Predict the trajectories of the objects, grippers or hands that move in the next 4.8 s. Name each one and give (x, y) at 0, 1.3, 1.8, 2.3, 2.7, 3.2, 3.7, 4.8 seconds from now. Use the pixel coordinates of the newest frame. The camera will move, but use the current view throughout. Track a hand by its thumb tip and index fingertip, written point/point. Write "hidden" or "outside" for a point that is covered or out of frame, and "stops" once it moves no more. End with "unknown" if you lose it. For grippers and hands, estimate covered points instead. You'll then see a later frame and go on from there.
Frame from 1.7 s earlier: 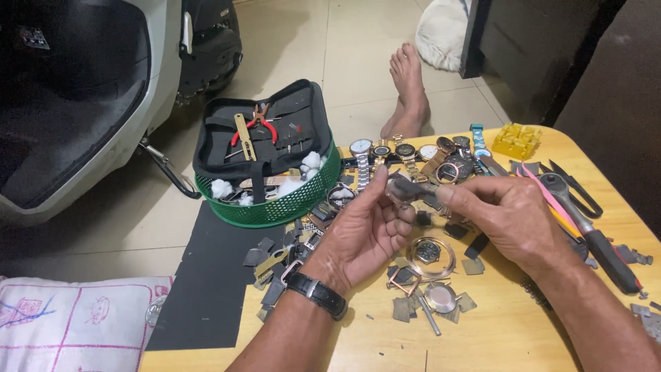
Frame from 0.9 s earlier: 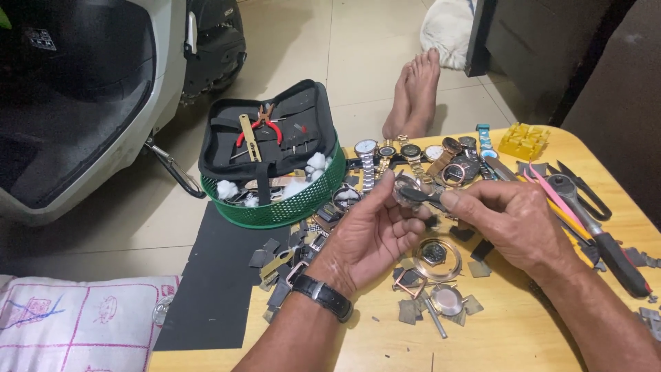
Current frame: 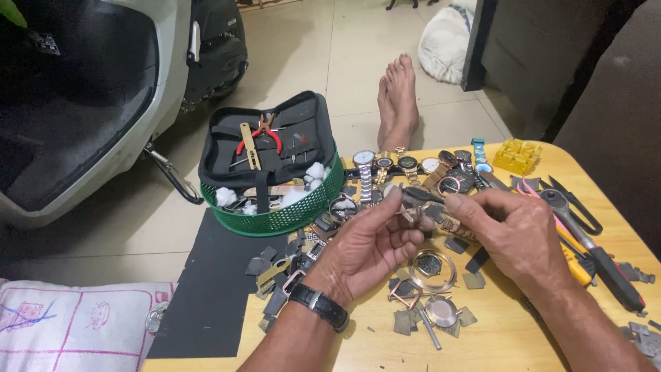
blue and black toothbrush: (438, 200) (433, 198) (433, 196) (433, 196) (430, 199) (424, 204) (425, 205) (438, 196)
left hand: (392, 194)/(412, 204) (391, 195)/(408, 196) (396, 199)/(405, 184) (391, 196)/(404, 185) (394, 196)/(405, 185) (386, 189)/(402, 185) (387, 186)/(403, 182) (393, 187)/(408, 182)
right hand: (454, 206)/(460, 218) (448, 201)/(455, 213) (453, 195)/(455, 218) (447, 196)/(455, 215) (446, 203)/(451, 216) (438, 207)/(448, 218) (440, 210)/(450, 223) (450, 201)/(463, 213)

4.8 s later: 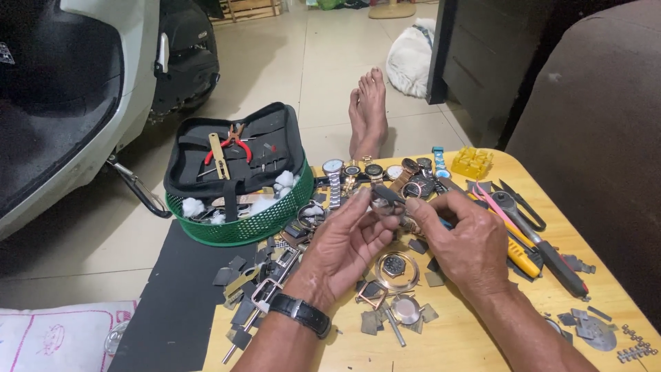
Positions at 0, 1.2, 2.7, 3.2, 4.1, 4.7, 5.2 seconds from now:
blue and black toothbrush: (403, 202) (397, 214) (410, 203) (408, 202) (408, 205) (405, 206) (417, 197)
large round rose-gold watch case: (382, 203) (375, 204) (383, 206) (382, 204) (378, 208) (373, 207) (377, 185)
left hand: (361, 194)/(376, 189) (353, 189)/(369, 188) (362, 194)/(378, 192) (359, 193)/(373, 194) (360, 193)/(369, 203) (356, 199)/(374, 202) (361, 171)/(371, 182)
right hand: (413, 207)/(426, 218) (409, 214)/(420, 227) (421, 204)/(435, 219) (419, 201)/(434, 217) (417, 204)/(434, 220) (413, 202)/(434, 220) (425, 196)/(441, 216)

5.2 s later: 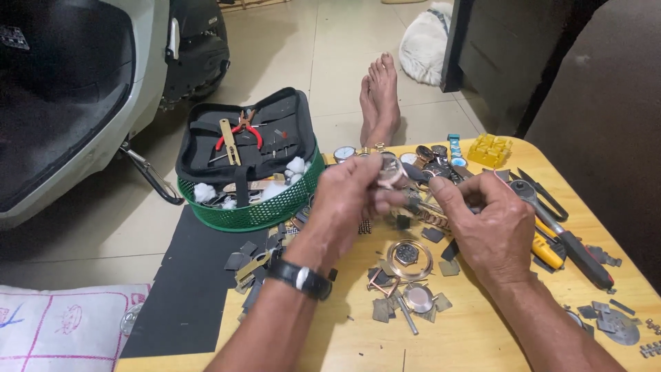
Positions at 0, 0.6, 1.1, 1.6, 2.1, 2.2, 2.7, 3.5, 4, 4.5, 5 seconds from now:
blue and black toothbrush: (430, 183) (432, 179) (454, 168) (456, 170) (457, 174) (456, 177) (428, 195) (483, 241) stops
large round rose-gold watch case: (388, 169) (383, 162) (405, 168) (439, 176) stops
left hand: (372, 156)/(382, 168) (377, 157)/(376, 150) (396, 164)/(405, 152) (425, 171)/(431, 170) (392, 207)/(403, 181) (389, 204)/(402, 181) (355, 183)/(363, 172) (340, 237)/(329, 224) (337, 237)/(335, 225) (341, 241)/(341, 214) (344, 237)/(346, 218)
right hand: (439, 182)/(455, 202) (443, 182)/(456, 201) (467, 173)/(476, 183) (467, 171)/(476, 181) (459, 177)/(473, 178) (459, 183)/(470, 181) (443, 200)/(436, 191) (390, 260)/(396, 229) (412, 268)/(407, 241) (402, 194)/(414, 193) (399, 203)/(408, 192)

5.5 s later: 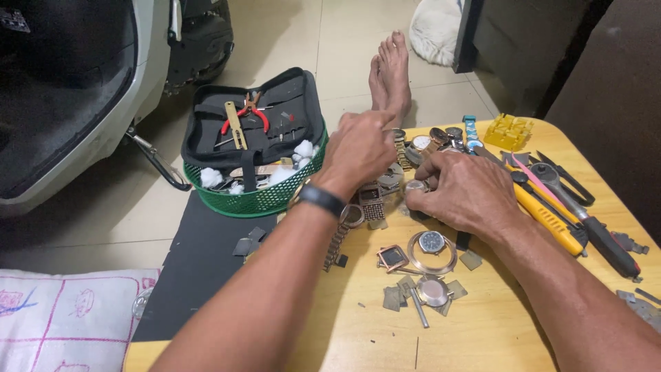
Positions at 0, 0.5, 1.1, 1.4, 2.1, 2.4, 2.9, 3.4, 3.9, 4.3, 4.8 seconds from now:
small round gold watch case: (415, 188) (423, 172) (421, 158) (401, 154) (397, 167) (394, 169) (394, 174) (381, 174) (380, 179) (369, 175) (360, 171)
wide rose-gold bezel ring: (432, 252) (432, 252) (432, 252) (432, 252) (451, 207) (472, 186) (473, 187) (473, 187) (473, 187) (473, 187) hidden
small black-dial watch head: (432, 242) (432, 242) (432, 242) (432, 242) (463, 203) (476, 187) (475, 184) hidden hidden hidden hidden
square rose-gold watch frame: (393, 257) (393, 257) (393, 257) (393, 257) (393, 257) (393, 257) (389, 255) (460, 189) (473, 184) hidden hidden
left hand: (386, 136)/(391, 119) (391, 163)/(411, 149) (418, 155)/(420, 159) (401, 157)/(403, 151) (393, 165)/(390, 155) (391, 173)/(388, 148) (400, 178)/(397, 168) (382, 173)/(387, 155) (389, 185)/(390, 157) (376, 180)/(380, 155) (369, 177)/(368, 150)
right hand: (411, 194)/(427, 180) (417, 179)/(435, 166) (414, 170)/(428, 148) (433, 181)/(431, 168) (456, 200)/(461, 193) (482, 178)/(492, 168) (386, 274)/(387, 255) (464, 188)/(475, 181) (492, 193)/(487, 174) (418, 283)/(416, 253) (433, 277)/(434, 262)

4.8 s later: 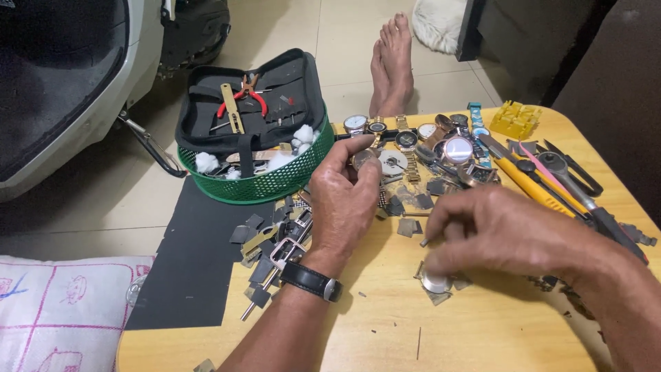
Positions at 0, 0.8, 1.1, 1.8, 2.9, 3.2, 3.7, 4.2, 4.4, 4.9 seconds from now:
small round gold watch case: (364, 160) (368, 157) (379, 159) (357, 153) (403, 173) (407, 176) (406, 175) (409, 182) stops
round watch case with steel back: (435, 279) hidden hidden hidden (444, 217) stops
small dark sandpaper piece: hidden hidden hidden (413, 199) (431, 174) (434, 165) (437, 164) (434, 171) (431, 165) (422, 178)
left hand: (373, 166)/(372, 139) (374, 162)/(362, 127) (377, 169)/(368, 132) (355, 151)/(352, 131) (406, 177)/(399, 157) (409, 180)/(407, 158) (407, 180)/(412, 155) (411, 183)/(415, 162) (410, 186)/(406, 167) (411, 187)/(405, 161)
right hand: (436, 269)/(437, 254) (425, 224)/(424, 217) (421, 227)/(418, 223) (419, 213)/(417, 205) (443, 180)/(425, 157) (441, 175)/(435, 162) (439, 180)/(438, 160) (449, 167)/(447, 172) (436, 178)/(436, 160) (431, 183)/(430, 169)

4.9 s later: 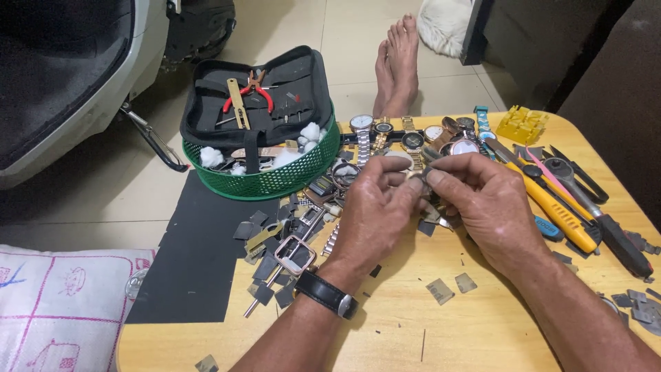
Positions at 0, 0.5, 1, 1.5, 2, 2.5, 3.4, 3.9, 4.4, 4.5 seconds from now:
left hand: (416, 187)/(410, 161) (418, 187)/(413, 166) (424, 190)/(428, 172) (417, 183)/(417, 165) (428, 191)/(429, 180) (418, 188)/(413, 162) (420, 191)/(415, 173) (425, 197)/(417, 175) (419, 189)/(414, 172) (424, 194)/(421, 174)
right hand: (435, 184)/(434, 170) (437, 182)/(435, 161) (435, 181)/(432, 164) (436, 179)/(431, 164) (434, 179)/(428, 165) (435, 179)/(430, 164) (434, 174)/(432, 173) (425, 183)/(421, 171) (430, 176)/(426, 174) (432, 174)/(427, 169)

